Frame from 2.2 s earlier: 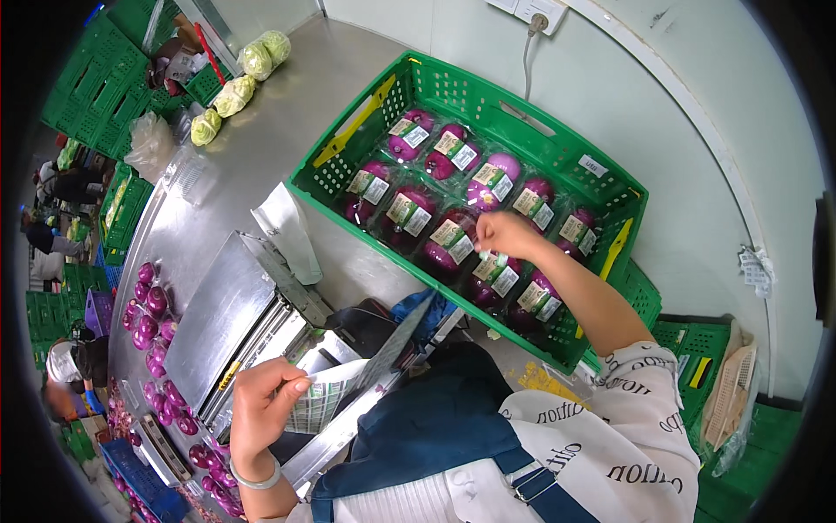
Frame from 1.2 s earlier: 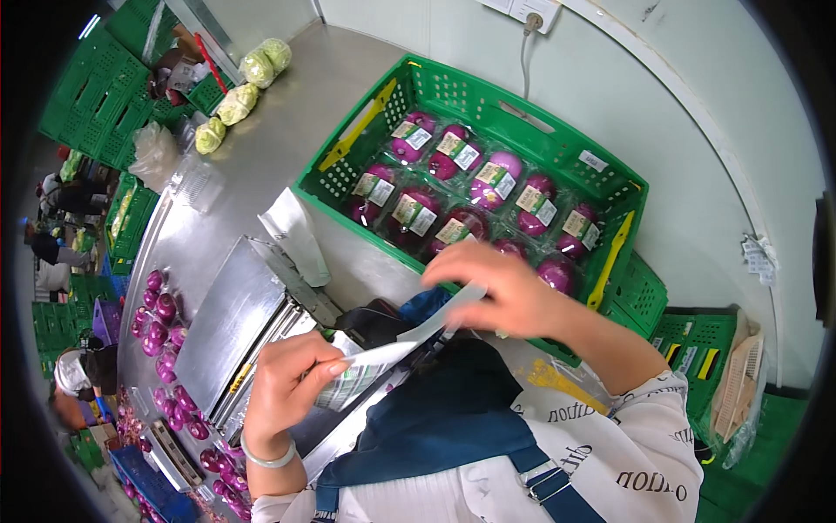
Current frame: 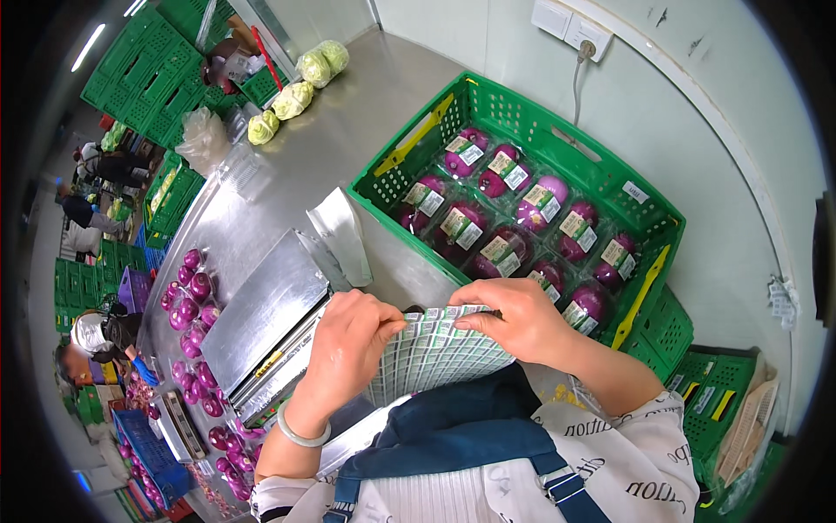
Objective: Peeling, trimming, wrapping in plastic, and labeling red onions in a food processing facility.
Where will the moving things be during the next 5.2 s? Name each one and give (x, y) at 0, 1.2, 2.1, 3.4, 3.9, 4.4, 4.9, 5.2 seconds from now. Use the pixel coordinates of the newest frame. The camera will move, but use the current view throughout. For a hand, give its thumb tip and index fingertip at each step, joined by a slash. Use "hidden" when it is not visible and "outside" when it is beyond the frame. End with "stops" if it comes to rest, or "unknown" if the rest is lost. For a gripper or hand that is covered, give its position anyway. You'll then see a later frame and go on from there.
sheet of sticker labels: (434, 353) (402, 359) (393, 356) (385, 330) (396, 314) (392, 318) (378, 315) (276, 246)
left hand: (398, 327)/(390, 324) (380, 298)/(380, 305) (360, 318)/(359, 322) (374, 282)/(370, 278) (363, 276)/(357, 272) (371, 264)/(366, 261) (331, 267)/(328, 267) (205, 232)/(208, 233)
right hand: (461, 325)/(458, 302) (490, 295)/(484, 286) (573, 227)/(578, 217) (406, 275)/(399, 265) (506, 171)/(513, 166) (413, 257)/(403, 241) (428, 190)/(426, 185) (471, 145)/(473, 142)

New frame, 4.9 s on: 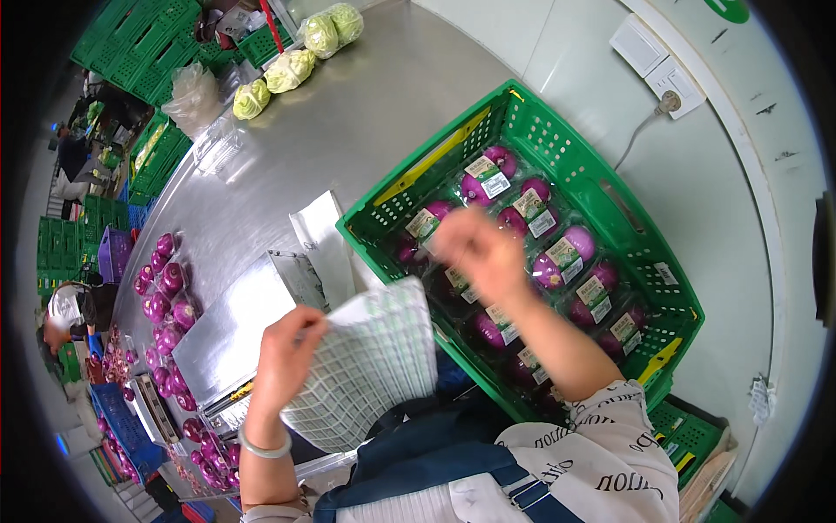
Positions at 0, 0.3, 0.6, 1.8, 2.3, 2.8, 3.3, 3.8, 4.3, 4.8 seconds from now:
sheet of sticker labels: (366, 366) (253, 270) (273, 225) (328, 193) stops
clear tray of three red onions: hidden hidden hidden (182, 367) (178, 373) (176, 373) (227, 360) (227, 360) (227, 360) (230, 373)
clear plastic wrap film: hidden hidden hidden hidden hidden hidden (280, 390) (267, 398) (240, 337) (242, 370)
left hand: (316, 325)/(313, 323) (169, 252)/(173, 250) (217, 240)/(213, 238) (177, 389)/(169, 381) (167, 368)/(171, 364) (172, 376)/(169, 365) (223, 362)/(229, 353) (232, 412)/(237, 420) (204, 328)/(206, 330) (210, 358)/(227, 361)
right hand: (447, 248)/(446, 240) (499, 162)/(502, 158) (509, 165)/(508, 147) (181, 390)/(172, 378) (178, 353)/(177, 351) (172, 334)/(173, 331) (273, 315)/(270, 298) (313, 372)/(327, 375) (240, 291)/(253, 287) (224, 339)/(253, 334)

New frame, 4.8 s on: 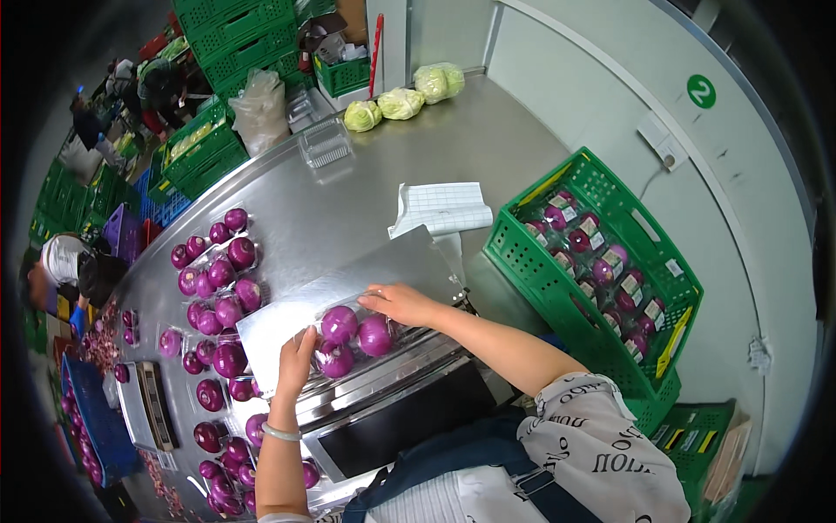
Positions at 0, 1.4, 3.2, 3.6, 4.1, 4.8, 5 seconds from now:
clear tray of three red onions: (349, 340) (448, 426) (569, 205) stops
clear tray of two red onions: (218, 318) (218, 318) (218, 318) (218, 318) (242, 308) (308, 311) (363, 326)
clear plastic wrap film: (353, 344) (446, 415) hidden hidden hidden hidden hidden
left hand: (311, 328)/(320, 339) (414, 402)/(415, 392) (378, 368)/(383, 362) (201, 327)/(200, 326) (218, 306)/(223, 305) (274, 324)/(276, 317) (323, 337)/(327, 330)
right hand: (359, 299)/(373, 308) (481, 406)/(479, 402) (605, 186)/(608, 181) (337, 277)/(331, 267) (258, 284)/(258, 282) (336, 263)/(335, 265) (390, 281)/(388, 280)

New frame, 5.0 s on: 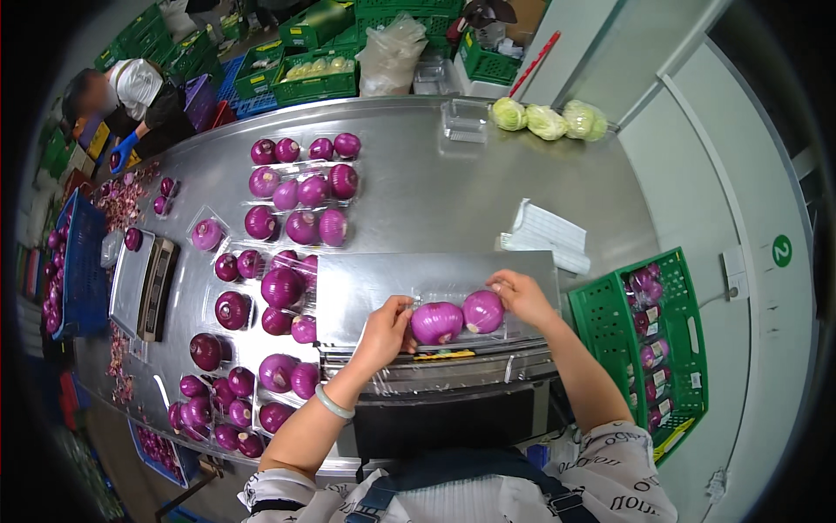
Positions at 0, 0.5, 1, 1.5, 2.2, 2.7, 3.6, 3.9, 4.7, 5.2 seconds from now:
clear tray of two red onions: (458, 318) (461, 312) (461, 312) (457, 324) (454, 421) (491, 443) (561, 507) (587, 479) (601, 292) (632, 292)
clear plastic wrap film: (451, 374) (445, 364) (465, 291) (443, 327) (439, 409) (474, 434) (524, 497) (545, 471) (592, 292) hidden
left hand: (407, 310)/(410, 304) (379, 365)/(367, 368) (351, 246)/(362, 253) (424, 294)/(412, 306) (405, 400)/(390, 405) (399, 404)/(394, 402) (573, 478)/(579, 467) (563, 471)/(575, 452) (536, 370)/(533, 363) (268, 271)/(269, 267)
right hand: (493, 284)/(489, 281) (511, 356)/(522, 354) (574, 256)/(564, 262) (481, 291)/(474, 287) (487, 396)/(486, 392) (556, 436)/(560, 433) (543, 460)/(544, 454) (582, 476)/(574, 441) (611, 303)/(597, 304) (627, 294)/(632, 279)

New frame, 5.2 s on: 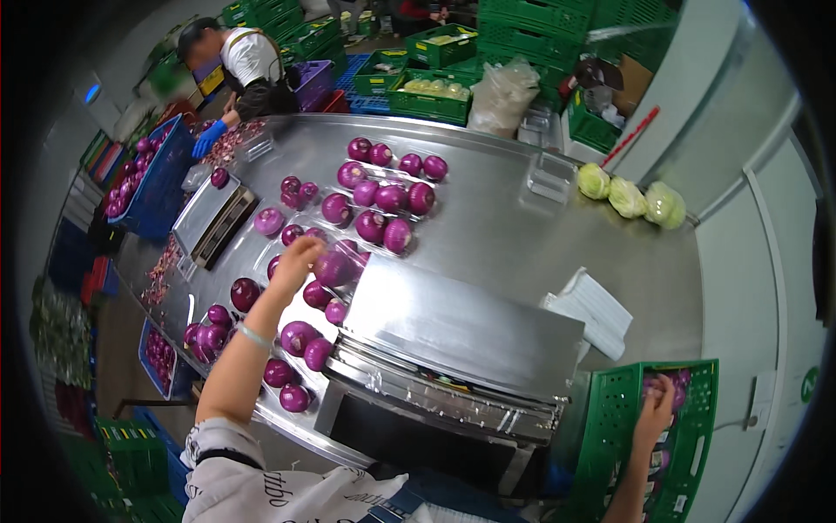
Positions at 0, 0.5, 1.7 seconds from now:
left hand: (331, 249)/(334, 247) (362, 189)/(360, 191) (385, 336)/(383, 330)
right hand: (649, 392)/(659, 379) (427, 226)/(444, 216) (537, 402)/(551, 387)

